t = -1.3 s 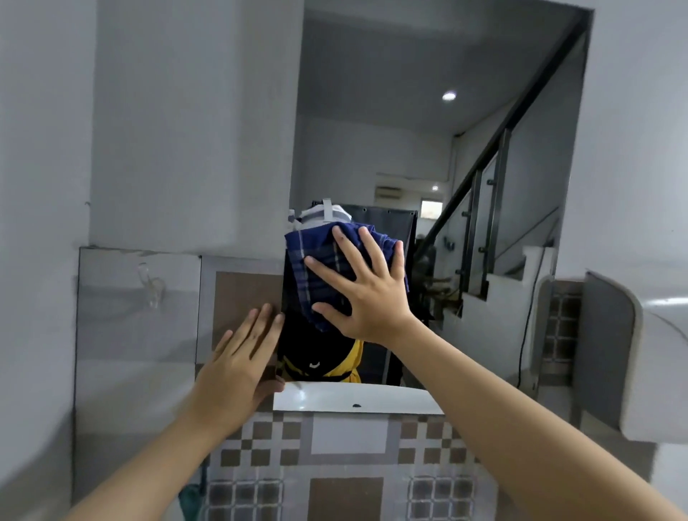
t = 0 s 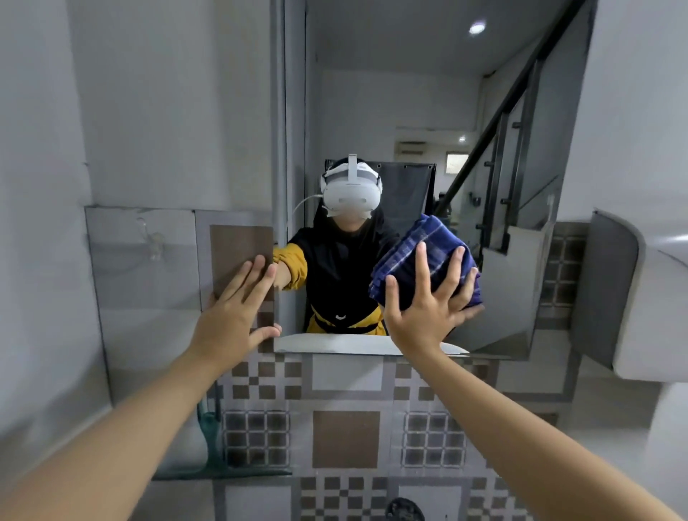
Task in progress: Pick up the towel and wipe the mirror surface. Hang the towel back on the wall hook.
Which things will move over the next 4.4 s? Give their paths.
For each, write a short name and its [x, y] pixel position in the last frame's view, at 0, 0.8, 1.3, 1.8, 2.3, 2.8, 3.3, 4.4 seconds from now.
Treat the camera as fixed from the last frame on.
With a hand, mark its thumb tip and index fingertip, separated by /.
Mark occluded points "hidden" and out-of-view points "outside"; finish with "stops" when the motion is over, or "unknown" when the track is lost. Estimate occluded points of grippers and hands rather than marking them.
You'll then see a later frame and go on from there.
blue plaid towel: [425, 263] [442, 297] [416, 312] [292, 317] [238, 367] [172, 334] [159, 305] [159, 318]
left hand: [281, 332]/[270, 265] [270, 345]/[262, 280] [272, 346]/[265, 280] [249, 307]/[260, 291] [239, 321]/[249, 300] [111, 280]/[140, 270] [116, 273]/[123, 251] [132, 274]/[147, 256]
right hand: [390, 276]/[420, 247] [417, 313]/[432, 280] [391, 317]/[430, 301] [262, 335]/[285, 307] [241, 323]/[247, 325] [205, 277]/[189, 271] [182, 253]/[164, 243] [163, 266]/[167, 253]

